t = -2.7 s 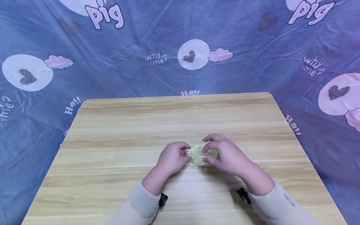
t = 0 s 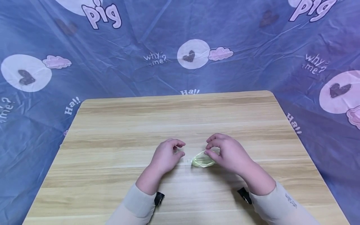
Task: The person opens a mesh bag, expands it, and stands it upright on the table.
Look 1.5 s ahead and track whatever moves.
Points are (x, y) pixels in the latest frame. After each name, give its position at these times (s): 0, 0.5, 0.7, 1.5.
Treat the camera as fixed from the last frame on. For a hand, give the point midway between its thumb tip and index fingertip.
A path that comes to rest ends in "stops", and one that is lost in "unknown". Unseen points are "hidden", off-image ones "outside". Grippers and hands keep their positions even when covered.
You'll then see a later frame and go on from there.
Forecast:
small light green mesh bag: (204, 159) (204, 160) (203, 158) (199, 147)
right hand: (210, 153) (210, 154) (210, 151) (205, 141)

